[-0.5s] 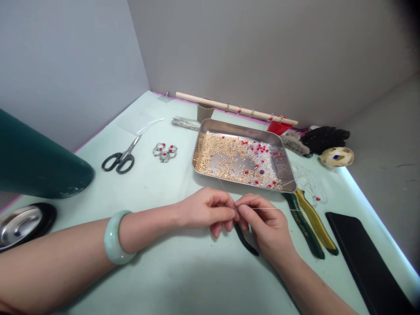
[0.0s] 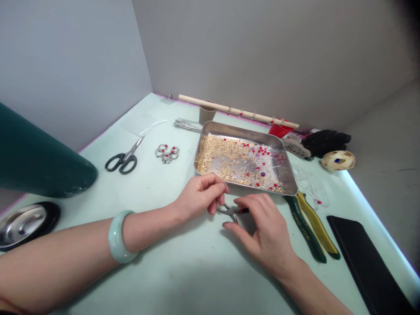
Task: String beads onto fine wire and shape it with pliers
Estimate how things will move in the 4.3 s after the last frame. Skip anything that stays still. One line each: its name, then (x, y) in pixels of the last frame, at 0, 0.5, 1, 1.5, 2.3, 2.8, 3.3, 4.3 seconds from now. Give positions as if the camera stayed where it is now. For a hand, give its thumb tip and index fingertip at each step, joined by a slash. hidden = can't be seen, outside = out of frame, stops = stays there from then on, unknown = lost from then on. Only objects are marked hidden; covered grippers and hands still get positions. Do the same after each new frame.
small black-handled pliers with red collars: (234, 214) (237, 212) (253, 216) (230, 223) (238, 233) (237, 223) (236, 219) (224, 213)
fine silver wire piece with beads: (227, 187) (229, 187) (231, 190) (232, 201) (246, 202) (251, 199) (254, 197) (256, 197)
left hand: (227, 187)/(228, 194) (228, 187)/(230, 193) (230, 188)/(231, 194) (238, 200)/(236, 207) (249, 209)/(245, 226) (247, 223)/(255, 224) (247, 217)/(260, 218) (243, 208)/(249, 214)
right hand: (225, 222)/(234, 206) (238, 214)/(237, 215) (253, 202)/(247, 210) (232, 218)/(238, 221) (252, 199)/(248, 202) (254, 195)/(250, 198) (257, 196)/(252, 199) (259, 193)/(254, 195)

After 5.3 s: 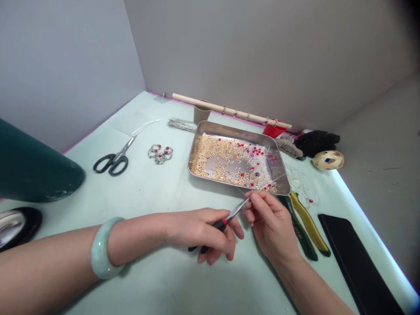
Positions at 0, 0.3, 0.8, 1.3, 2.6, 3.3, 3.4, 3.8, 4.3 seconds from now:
left hand: (230, 252)/(243, 239) (228, 252)/(236, 240) (228, 247)/(237, 238) (227, 244)/(238, 236) (234, 238)/(238, 235) (234, 247)/(242, 239) stops

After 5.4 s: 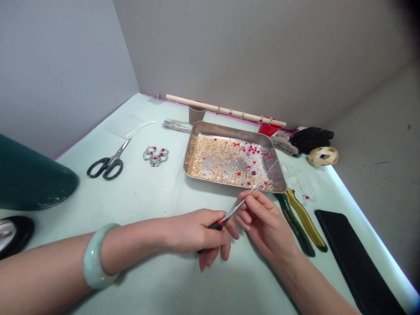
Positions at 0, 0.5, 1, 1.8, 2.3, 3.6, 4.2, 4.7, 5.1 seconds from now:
small black-handled pliers with red collars: (220, 223) (220, 222) (219, 221) (213, 207) (209, 201) (209, 198) (207, 194) (217, 216) (214, 214)
fine silver wire piece with beads: (246, 198) (245, 197) (243, 197) (237, 207) (230, 210) (228, 210) (228, 211) (240, 198) (242, 199)
left hand: (227, 243)/(236, 241) (225, 248)/(237, 241) (223, 248)/(238, 240) (234, 213)/(234, 207) (233, 212)/(224, 207) (231, 218)/(227, 203) (227, 211)/(223, 199) (228, 240)/(229, 233) (222, 237)/(228, 235)
right hand: (246, 196)/(242, 196) (245, 196)/(237, 196) (248, 194)/(239, 194) (240, 203)/(235, 212) (233, 210)/(231, 211) (236, 209)/(234, 209) (238, 204)/(237, 206) (245, 197)/(243, 197) (249, 196)/(248, 197)

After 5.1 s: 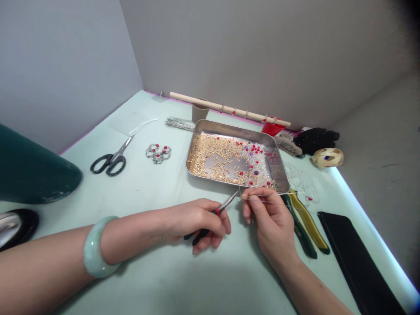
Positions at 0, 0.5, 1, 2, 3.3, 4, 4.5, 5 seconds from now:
left hand: (224, 235)/(229, 233) (222, 241)/(229, 240) (218, 237)/(228, 242) (217, 236)/(230, 241) (219, 233)/(233, 243) stops

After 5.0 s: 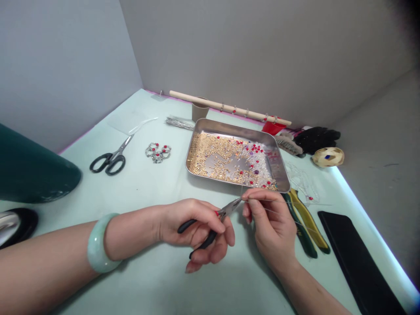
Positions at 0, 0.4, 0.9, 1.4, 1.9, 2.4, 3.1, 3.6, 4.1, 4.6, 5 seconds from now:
small black-handled pliers with red collars: (218, 215) (218, 215) (219, 217) (219, 216) (219, 215) (218, 216) (218, 217) (220, 225) (217, 216) stops
left hand: (219, 229)/(234, 244) (220, 228)/(233, 243) (224, 230)/(234, 245) (228, 232)/(233, 243) (225, 229)/(235, 241) (223, 230)/(234, 244) (225, 234)/(233, 246) (227, 249)/(232, 250) (224, 238)/(230, 238) (226, 240)/(230, 244) (225, 243)/(230, 244)
right hand: (253, 199)/(251, 200) (253, 202)/(248, 201) (253, 202)/(248, 201) (252, 199)/(249, 199) (253, 196)/(251, 196) (251, 198)/(249, 198) (252, 198)/(250, 198) (260, 198)/(259, 197) (255, 193)/(252, 194) (255, 196)/(253, 195) (253, 198)/(251, 198)

